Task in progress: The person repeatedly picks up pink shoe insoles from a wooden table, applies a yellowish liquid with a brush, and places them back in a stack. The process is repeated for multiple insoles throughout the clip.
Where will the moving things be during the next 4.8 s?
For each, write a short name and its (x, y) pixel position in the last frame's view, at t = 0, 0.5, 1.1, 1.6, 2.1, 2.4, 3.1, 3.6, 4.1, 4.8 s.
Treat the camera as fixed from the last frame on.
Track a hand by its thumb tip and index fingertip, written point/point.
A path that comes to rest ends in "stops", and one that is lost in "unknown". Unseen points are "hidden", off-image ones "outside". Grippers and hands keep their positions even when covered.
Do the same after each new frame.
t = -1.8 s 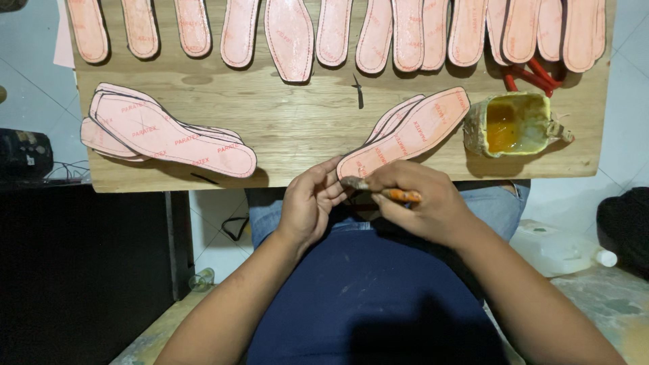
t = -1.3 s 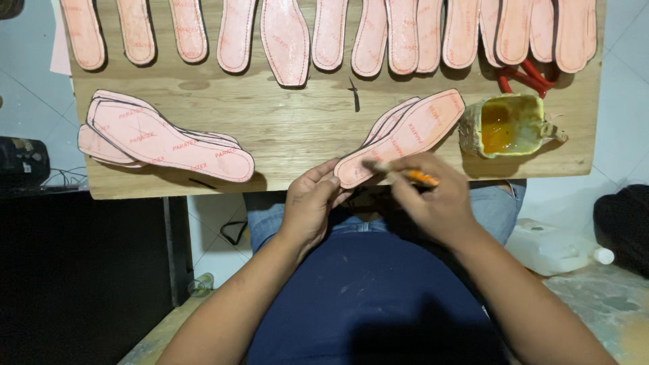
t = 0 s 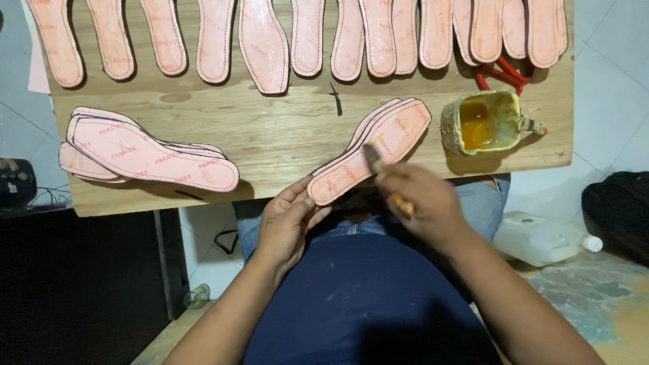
orange-handled glue brush: (388, 180) (364, 190) (408, 133) (433, 126) (377, 166) (397, 158) (402, 171) (409, 166) (449, 136) (465, 129)
pink shoe insole: (371, 155) (371, 153) (370, 154) (368, 157) (370, 153) (365, 153) (365, 157) (369, 149) (368, 149) (356, 160)
left hand: (312, 199)/(314, 177) (311, 197)/(313, 176) (310, 197)/(314, 177) (308, 200)/(311, 179) (309, 198)/(312, 177) (304, 198)/(307, 178) (303, 200)/(307, 182) (310, 199)/(315, 176) (308, 194)/(311, 174) (295, 202)/(297, 181)
right hand: (383, 195)/(382, 180) (363, 211)/(357, 196) (402, 138)/(406, 127) (438, 122)/(442, 114) (372, 170)/(374, 162) (392, 158)/(395, 151) (392, 176)/(398, 166) (397, 168)/(404, 160) (440, 139)/(446, 133) (467, 128)/(472, 118)

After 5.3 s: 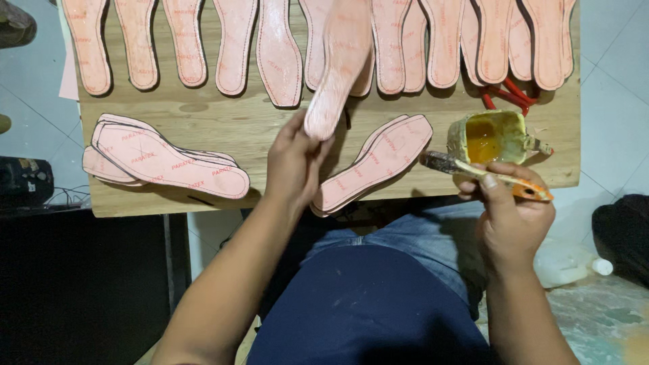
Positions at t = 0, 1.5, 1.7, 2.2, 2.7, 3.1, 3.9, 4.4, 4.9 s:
orange-handled glue brush: (486, 176) (566, 147) (523, 172) (411, 164) (445, 136) (449, 147) (504, 141) (477, 156) (436, 126)
pink shoe insole: (341, 63) (343, 36) stops
pink shoe insole: (376, 166) (390, 166) (386, 168) (362, 180) (361, 176) (363, 176) (378, 164) (378, 166) (373, 168)
left hand: (313, 137)/(306, 109) (360, 212)/(342, 165) (348, 214)/(334, 173) (333, 221)/(318, 183) (331, 220)/(316, 185) (332, 218)/(318, 183) (326, 204)/(321, 175) (321, 205)/(327, 183) (320, 203)/(328, 184)
right hand: (493, 177)/(498, 167) (549, 152)/(566, 142) (547, 162)/(544, 153) (404, 173)/(408, 160) (431, 138)/(437, 129) (442, 145)/(447, 139) (495, 143)/(505, 134) (468, 159)/(479, 143) (428, 127)/(436, 121)

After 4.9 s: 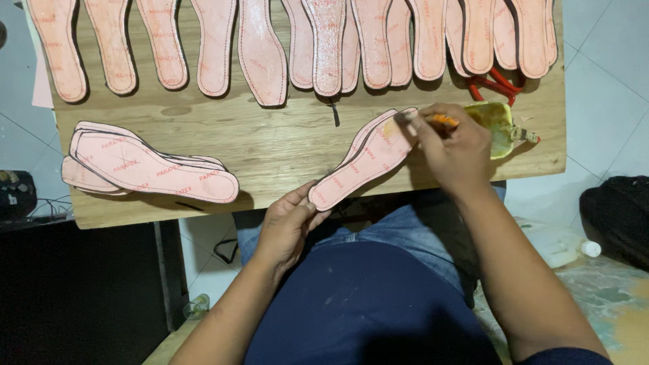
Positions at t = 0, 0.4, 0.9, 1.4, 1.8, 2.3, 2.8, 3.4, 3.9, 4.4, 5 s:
orange-handled glue brush: (427, 120) (410, 128) (389, 162) (417, 139) (382, 178) (373, 187) (384, 176) (490, 139) (409, 193) (383, 189) (354, 185)
right hand: (419, 121)/(427, 114) (404, 133)/(409, 121) (383, 170)/(384, 158) (410, 140)/(416, 134) (378, 188)/(377, 175) (370, 196)/(370, 185) (372, 184)/(375, 174) (488, 135)/(497, 129) (409, 202)/(410, 189) (374, 195)/(377, 183) (350, 191)/(352, 180)

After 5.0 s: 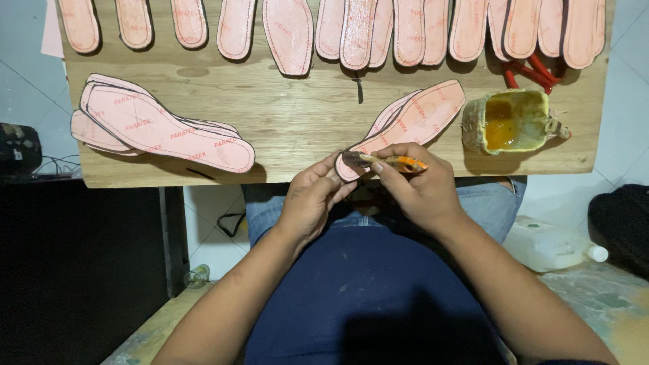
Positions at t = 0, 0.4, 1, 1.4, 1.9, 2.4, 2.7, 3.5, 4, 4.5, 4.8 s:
orange-handled glue brush: (384, 162) (377, 173) (378, 178) (399, 180) (414, 183) (410, 188) (443, 165) (554, 123) (506, 157) (448, 145) (450, 157)
pink shoe insole: (404, 131) (404, 131) (406, 129) (404, 131) (403, 128) (406, 129) (396, 132) (388, 140) (381, 147) stops
left hand: (339, 176)/(350, 151) (338, 178)/(350, 149) (337, 176)/(351, 148) (336, 166)/(346, 152) (337, 166)/(346, 154) (343, 168)/(351, 155) (331, 169)/(339, 157) (323, 179)/(330, 165) (316, 187)/(326, 174) stops
right hand: (380, 168)/(382, 156) (373, 182)/(373, 168) (380, 190)/(374, 175) (398, 197)/(393, 183) (409, 197)/(406, 180) (406, 199)/(404, 186) (430, 179)/(433, 162) (547, 124)/(560, 115) (506, 158)/(512, 143) (443, 148)/(450, 140) (443, 158)/(449, 152)

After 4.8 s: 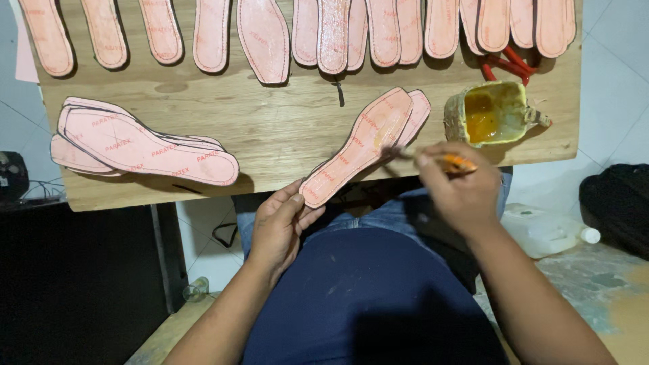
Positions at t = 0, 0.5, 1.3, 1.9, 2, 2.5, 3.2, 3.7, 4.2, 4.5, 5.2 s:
orange-handled glue brush: (429, 158) (428, 146) (393, 156) (384, 204) (404, 187) (384, 200) (461, 141) (445, 101) (373, 192) (440, 184) (467, 184)
pink shoe insole: (360, 148) (362, 147) (363, 147) (364, 147) (362, 150) (361, 154) (355, 160) (360, 158) (361, 153) (356, 138) outside
left hand: (299, 193)/(310, 180) (302, 193)/(313, 180) (303, 193)/(314, 179) (301, 193)/(312, 180) (298, 196)/(309, 181) (295, 198)/(306, 182) (288, 202)/(300, 187) (291, 202)/(300, 185) (294, 194)/(303, 178) (283, 186)/(291, 165) (267, 56)/(255, 35)
right hand: (422, 159)/(427, 153) (421, 150)/(425, 141) (390, 162)/(391, 152) (387, 208)/(385, 196) (402, 193)/(403, 181) (390, 211)/(386, 201) (451, 147)/(461, 136) (436, 102)/(447, 94) (375, 202)/(373, 182) (442, 192)/(446, 173) (470, 191)/(475, 173)

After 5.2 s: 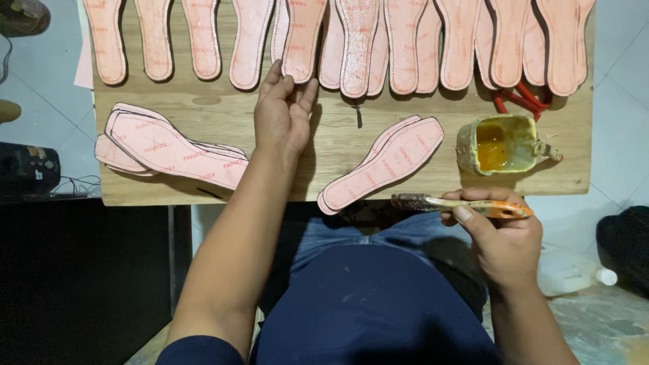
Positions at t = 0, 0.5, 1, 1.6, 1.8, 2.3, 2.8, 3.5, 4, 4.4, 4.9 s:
orange-handled glue brush: (461, 206) (494, 184) (529, 144) (452, 169) (407, 170) (431, 148) (459, 150) (453, 165) (441, 188) (406, 190) (450, 164)
pink shoe insole: (385, 166) (385, 166) (395, 162) (374, 180) (368, 180) (363, 178) (366, 176) (370, 171) (369, 172) (373, 166) (375, 171)
left hand: (289, 80)/(281, 62) (289, 87)/(283, 78) (363, 205)/(354, 161) (344, 222)/(331, 187) (341, 222)/(327, 188) (336, 221)/(322, 187) (339, 219)/(324, 185) (347, 213)/(333, 182) (348, 215)/(332, 182) (349, 207)/(337, 176) (350, 213)/(336, 179)
right hand: (463, 212)/(469, 196) (497, 190)/(500, 178) (529, 147)/(544, 136) (443, 174)/(452, 158) (400, 177)/(405, 164) (421, 147)/(426, 139) (449, 151)/(456, 143) (449, 167)/(454, 159) (432, 186)/(438, 177) (402, 204)/(401, 187) (439, 166)/(448, 156)

